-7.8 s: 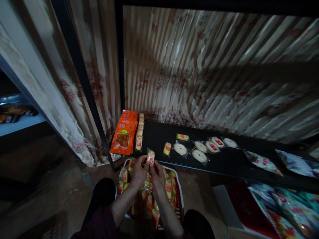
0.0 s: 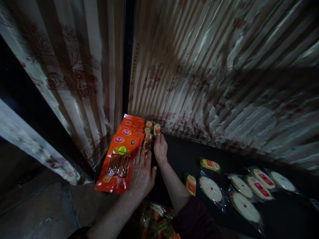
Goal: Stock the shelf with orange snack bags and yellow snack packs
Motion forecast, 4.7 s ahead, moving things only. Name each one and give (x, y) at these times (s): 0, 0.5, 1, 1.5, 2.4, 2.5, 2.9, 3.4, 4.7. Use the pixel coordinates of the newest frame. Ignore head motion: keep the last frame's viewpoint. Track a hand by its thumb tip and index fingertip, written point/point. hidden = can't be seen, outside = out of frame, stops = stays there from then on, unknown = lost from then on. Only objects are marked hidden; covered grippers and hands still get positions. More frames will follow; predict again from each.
left hand: (153, 166)/(150, 152) (130, 154)/(130, 144) (122, 151)/(119, 142) (124, 149)/(121, 140) (124, 148)/(122, 139) (124, 148)/(122, 139) (124, 148)/(122, 139) (124, 148)/(122, 139) (127, 148)/(120, 137)
right hand: (159, 133)/(156, 131) (152, 137)/(150, 133) (146, 133)/(144, 127) (139, 125)/(138, 121) (137, 121)/(136, 123) (138, 120)/(137, 122) (135, 122)/(134, 122) (132, 124)/(132, 125) (144, 124)/(144, 121)

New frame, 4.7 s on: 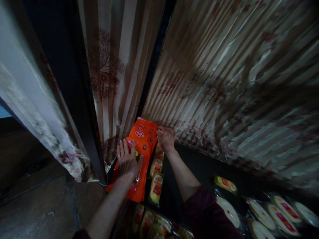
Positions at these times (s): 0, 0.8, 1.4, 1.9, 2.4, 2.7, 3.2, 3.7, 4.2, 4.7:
right hand: (159, 131)/(157, 128) (155, 134)/(154, 132) (154, 133)/(153, 133) (153, 137)/(154, 137) (152, 136)/(152, 135) (147, 144)/(146, 141) (139, 145)/(141, 142) (144, 142)/(146, 141) (145, 147)/(145, 140) (151, 163)/(148, 158)

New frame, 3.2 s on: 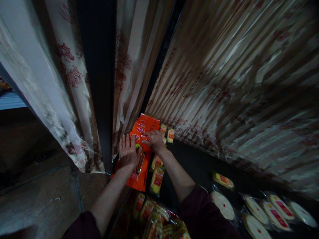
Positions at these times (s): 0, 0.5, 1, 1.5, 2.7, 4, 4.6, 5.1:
left hand: (139, 147)/(133, 136) (141, 149)/(137, 138) (142, 151)/(138, 140) (142, 152)/(138, 141) (123, 222)/(135, 210) outside/(144, 233) outside/(145, 229) (141, 238)/(143, 224)
right hand: (142, 139)/(144, 136) (147, 137)/(149, 137) (148, 142)/(149, 135) (154, 156)/(151, 151) outside/(202, 224) outside outside/(148, 236) outside/(149, 233)

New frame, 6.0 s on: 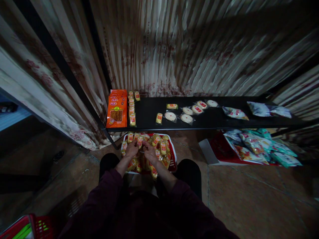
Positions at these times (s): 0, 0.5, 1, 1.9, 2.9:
left hand: (138, 145)/(139, 143) (140, 147)/(142, 146) (140, 145)/(141, 141) (144, 144)/(143, 140) (146, 145)/(146, 141)
right hand: (144, 148)/(141, 142) (143, 147)/(143, 141) (145, 146)/(146, 140) stops

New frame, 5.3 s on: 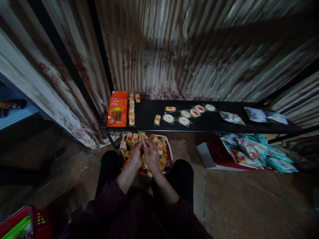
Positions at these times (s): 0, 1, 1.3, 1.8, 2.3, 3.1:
yellow snack pack with red label: (142, 138) (143, 138) (142, 139) (141, 133) (143, 120) (142, 102)
left hand: (142, 143)/(140, 142) (142, 146)/(139, 142) (142, 146)/(139, 141) (141, 138)/(140, 134) (140, 124)/(141, 121) (143, 106)/(143, 104)
right hand: (145, 145)/(145, 140) (146, 144)/(144, 141) (144, 144)/(143, 140) (143, 137)/(142, 134) (144, 123)/(143, 122) unknown

